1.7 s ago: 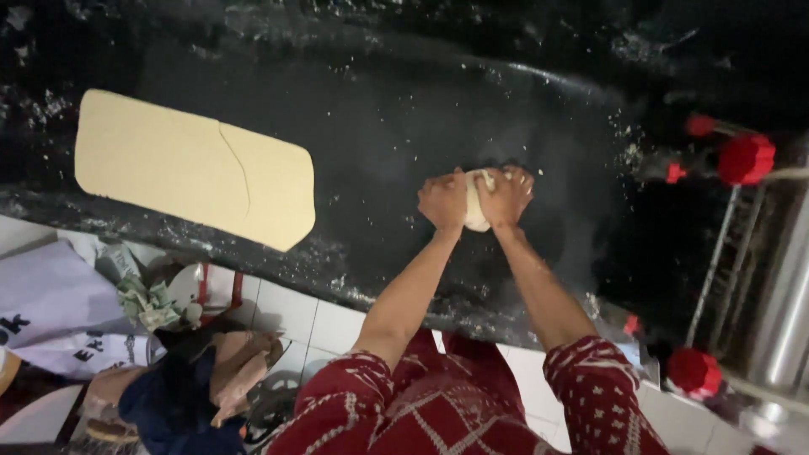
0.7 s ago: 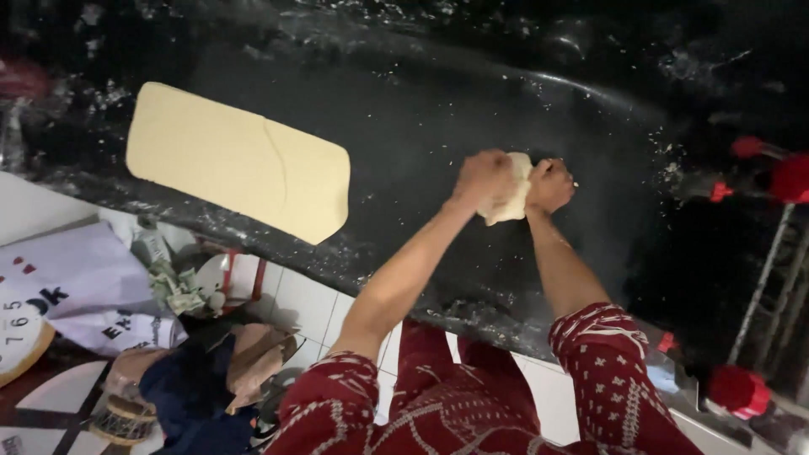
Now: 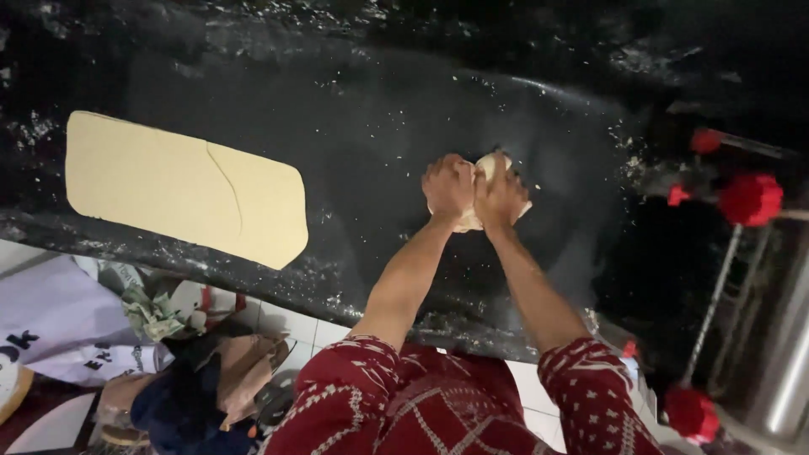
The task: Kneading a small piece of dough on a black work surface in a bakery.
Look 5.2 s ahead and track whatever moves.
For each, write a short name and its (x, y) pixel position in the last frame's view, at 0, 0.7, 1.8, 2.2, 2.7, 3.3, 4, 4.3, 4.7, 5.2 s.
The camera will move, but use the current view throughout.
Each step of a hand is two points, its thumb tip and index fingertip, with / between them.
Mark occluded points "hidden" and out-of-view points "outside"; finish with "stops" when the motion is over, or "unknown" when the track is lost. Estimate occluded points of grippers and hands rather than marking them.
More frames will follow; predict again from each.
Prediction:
small lump of pale dough: (482, 192) (481, 202) (469, 225) (474, 205) (466, 257) (467, 260) (452, 239) (447, 228) (457, 223) (456, 219)
left hand: (461, 162)/(460, 166) (460, 194)/(460, 188) (454, 188)/(453, 197) (456, 160)/(456, 176) (438, 225)/(431, 229) (452, 225)/(446, 233) (449, 200)/(445, 204) (438, 221)/(426, 206) (444, 202)/(438, 203) (442, 177)/(437, 190)
right hand: (481, 169)/(498, 152) (496, 175)/(498, 182) (472, 191)/(476, 194) (503, 158)/(497, 170) (466, 242)/(463, 237) (450, 229)/(459, 232) (470, 205)/(470, 221) (456, 228)/(461, 213) (455, 200)/(457, 197) (469, 177)/(470, 188)

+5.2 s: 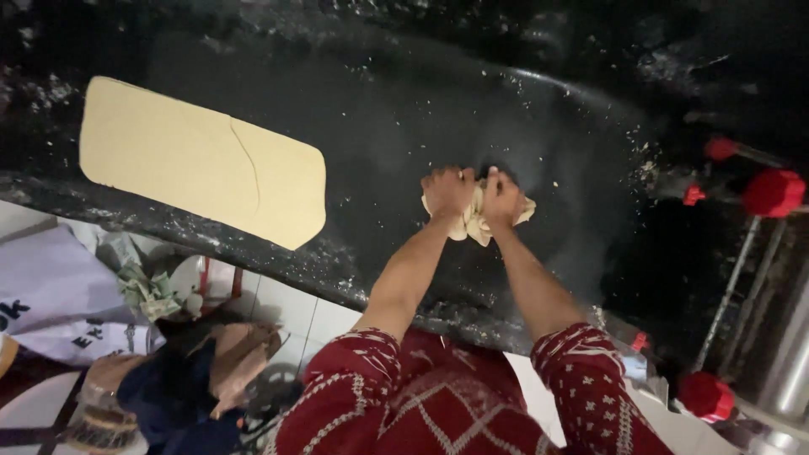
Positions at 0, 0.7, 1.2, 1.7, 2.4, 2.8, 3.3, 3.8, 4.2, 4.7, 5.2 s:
small lump of pale dough: (477, 211) (471, 222) (487, 220) (483, 205) (487, 230) (483, 225) (476, 216) (473, 212) (471, 210) (464, 197) (473, 188)
left hand: (467, 169)/(459, 182) (472, 228)/(455, 202) (485, 190)/(479, 181) (482, 165)/(475, 176) (476, 215)/(469, 224) (475, 212)/(469, 201) (473, 190)/(469, 197) (460, 186)/(466, 190) (441, 173)/(458, 179) (444, 194)/(444, 191) (452, 173)/(451, 180)
right hand: (493, 170)/(492, 182) (496, 182)/(498, 190) (489, 186)/(487, 180) (494, 174)/(495, 174) (495, 223)/(497, 229) (492, 215)/(493, 200) (495, 188)/(491, 189) (489, 184)/(492, 186) (447, 211)/(445, 205) (455, 186)/(467, 171) (480, 151)/(488, 141)

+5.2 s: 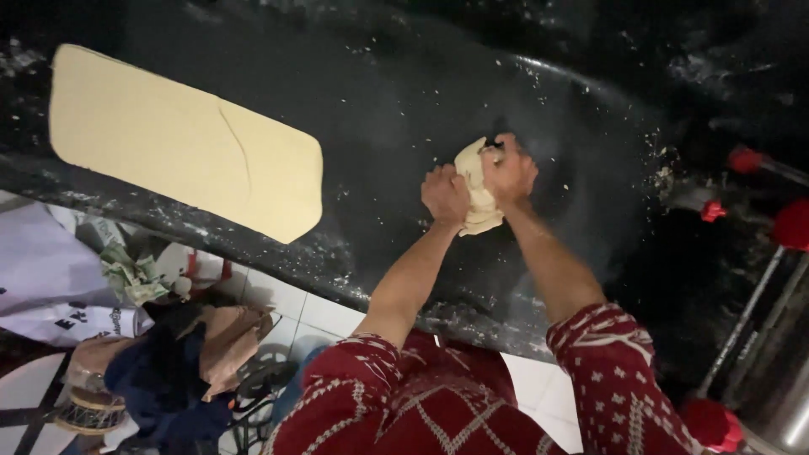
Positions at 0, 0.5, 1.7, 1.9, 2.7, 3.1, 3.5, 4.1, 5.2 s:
small lump of pale dough: (478, 188) (460, 226) (455, 216) (460, 207) (469, 216) (463, 208) (467, 212) (463, 215) (490, 198)
left hand: (456, 172)/(455, 177) (463, 174)/(457, 188) (439, 171)/(433, 180) (441, 164)/(439, 171) (466, 200)/(457, 201) (453, 162)/(449, 174) (463, 170)/(461, 172) (451, 195)/(432, 194) (477, 176)/(470, 178)
right hand: (488, 149)/(498, 139) (437, 246)/(437, 241) (463, 175)/(470, 177) (478, 164)/(480, 166) (471, 204)/(476, 192) (480, 166)/(484, 173) (508, 170)/(504, 182) (472, 218)/(482, 185) (494, 199)/(508, 193)

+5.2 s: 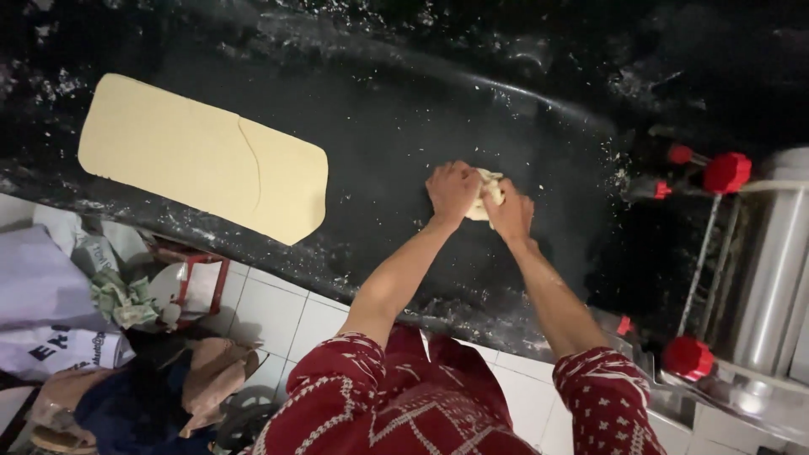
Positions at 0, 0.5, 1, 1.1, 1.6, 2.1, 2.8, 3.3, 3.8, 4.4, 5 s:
small lump of pale dough: (483, 193) (474, 190) (474, 187) (476, 184) (483, 187) (489, 194) (487, 184) (489, 205) (472, 198) (476, 195) (488, 233)
left hand: (471, 172)/(465, 176) (471, 179)/(461, 172) (473, 153)/(462, 160) (476, 149)/(463, 153) (461, 155)/(460, 170) (474, 188)/(473, 184) (486, 161)/(478, 172) (474, 172)/(467, 187) (466, 164)/(458, 182) (465, 164)/(460, 177) (472, 219)/(464, 211)
right hand: (486, 194)/(498, 190) (476, 188)/(492, 155) (479, 165)/(487, 159) (485, 163)/(491, 154) (506, 164)/(506, 161) (483, 182)/(498, 169) (505, 161)/(513, 158) (491, 214)/(497, 193) (477, 171)/(479, 165) (491, 160)/(486, 159) (498, 235)/(515, 226)

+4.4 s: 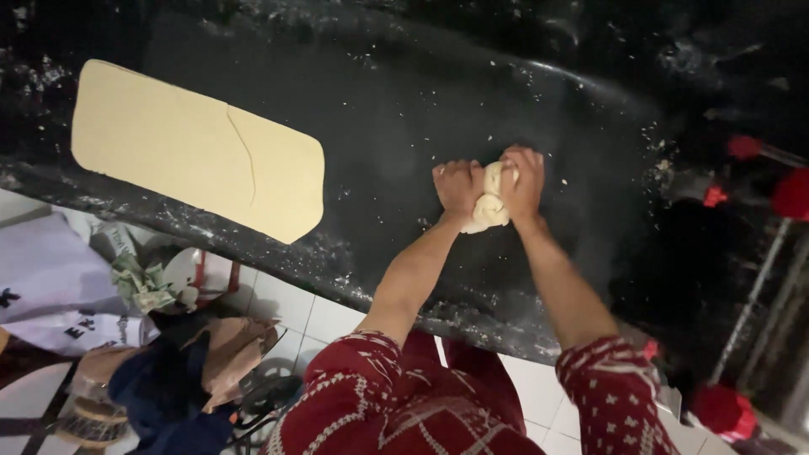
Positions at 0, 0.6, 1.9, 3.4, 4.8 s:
small lump of pale dough: (489, 198) (501, 242) (491, 201) (464, 210) (472, 195)
left hand: (477, 162)/(472, 175) (483, 226)/(474, 216) (483, 157)/(468, 170) (454, 181)/(445, 189) (465, 160)/(455, 172)
right hand: (507, 160)/(501, 159) (513, 245)/(532, 235) (514, 186)/(521, 189) (470, 198)/(483, 176) (503, 182)/(508, 187)

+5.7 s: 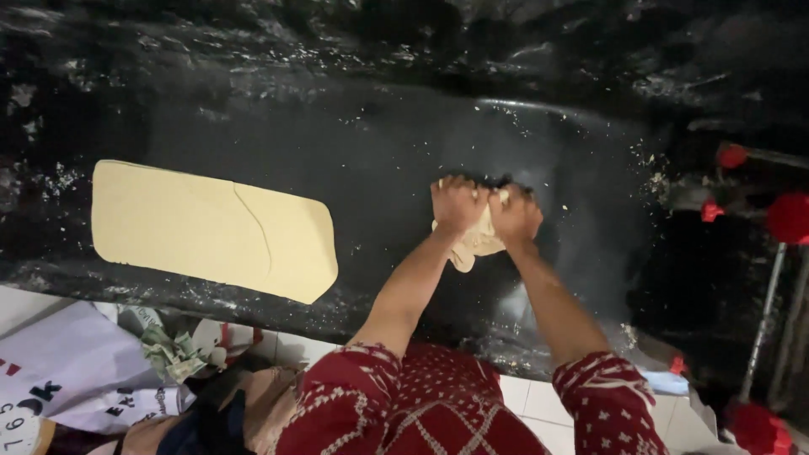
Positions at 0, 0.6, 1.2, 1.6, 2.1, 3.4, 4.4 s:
small lump of pale dough: (478, 229) (470, 252) (474, 231) (479, 228) (463, 243) (468, 242) (455, 244)
left hand: (483, 187)/(473, 190) (457, 236)/(453, 238) (473, 201)/(454, 188) (480, 218)/(462, 202) (450, 269)/(465, 205) (465, 256)/(472, 219) (458, 274)/(452, 215)
right hand: (495, 193)/(505, 192) (486, 239)/(494, 223) (469, 236)/(494, 201) (482, 247)/(503, 212) (455, 288)/(477, 226) (474, 261)/(481, 221) (450, 282)/(465, 234)

